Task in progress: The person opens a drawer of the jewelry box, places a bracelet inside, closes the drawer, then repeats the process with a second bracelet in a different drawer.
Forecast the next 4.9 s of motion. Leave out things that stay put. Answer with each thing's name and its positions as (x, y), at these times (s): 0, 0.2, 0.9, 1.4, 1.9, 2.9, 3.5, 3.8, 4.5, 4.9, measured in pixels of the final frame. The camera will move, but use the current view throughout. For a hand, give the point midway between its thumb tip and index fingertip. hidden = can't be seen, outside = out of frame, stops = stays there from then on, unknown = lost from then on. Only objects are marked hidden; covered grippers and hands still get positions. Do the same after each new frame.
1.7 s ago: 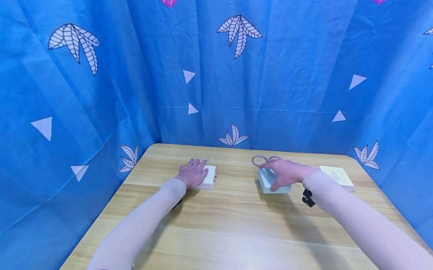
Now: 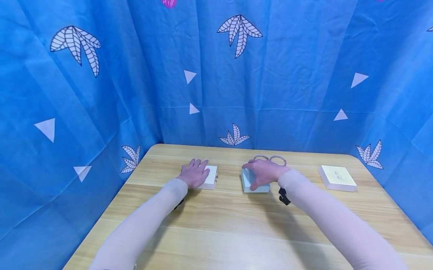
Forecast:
right hand: (243, 179) (242, 180) (237, 179) (235, 179) (235, 179) (238, 180) (247, 178) (252, 177) (262, 178) (264, 180)

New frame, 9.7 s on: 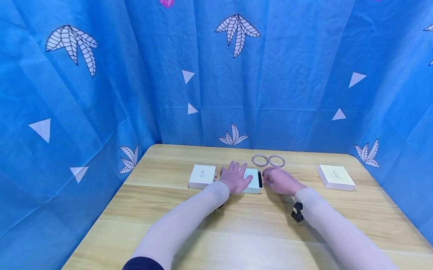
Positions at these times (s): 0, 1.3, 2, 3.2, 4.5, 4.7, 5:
right hand: (262, 183) (277, 184) (278, 181) (261, 165) (253, 163) stops

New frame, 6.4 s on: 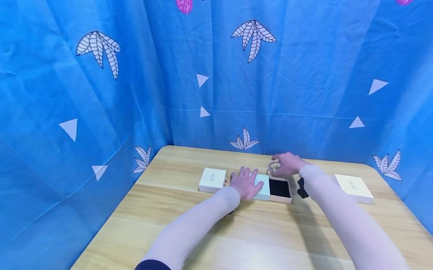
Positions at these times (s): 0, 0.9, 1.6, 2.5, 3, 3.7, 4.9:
pale bangle bracelet: (276, 167) (280, 174) (282, 182) (277, 186) stops
right hand: (269, 167) (276, 175) (278, 182) (272, 187) (271, 187) (273, 186) (285, 189)

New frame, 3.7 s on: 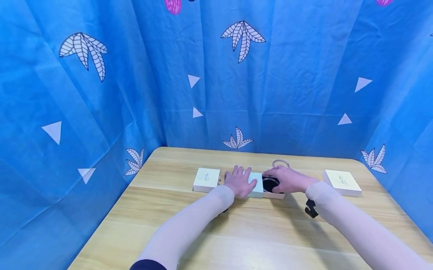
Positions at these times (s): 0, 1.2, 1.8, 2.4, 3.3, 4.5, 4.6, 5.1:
right hand: (266, 183) (277, 186) (278, 185) (277, 184) (275, 184) (271, 185) stops

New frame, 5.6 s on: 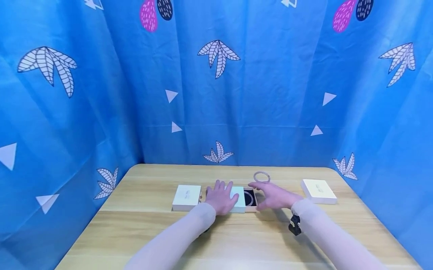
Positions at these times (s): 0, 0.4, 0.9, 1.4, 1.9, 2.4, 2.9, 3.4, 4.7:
right hand: (249, 197) (249, 198) (248, 197) (245, 196) (244, 197) (243, 197) stops

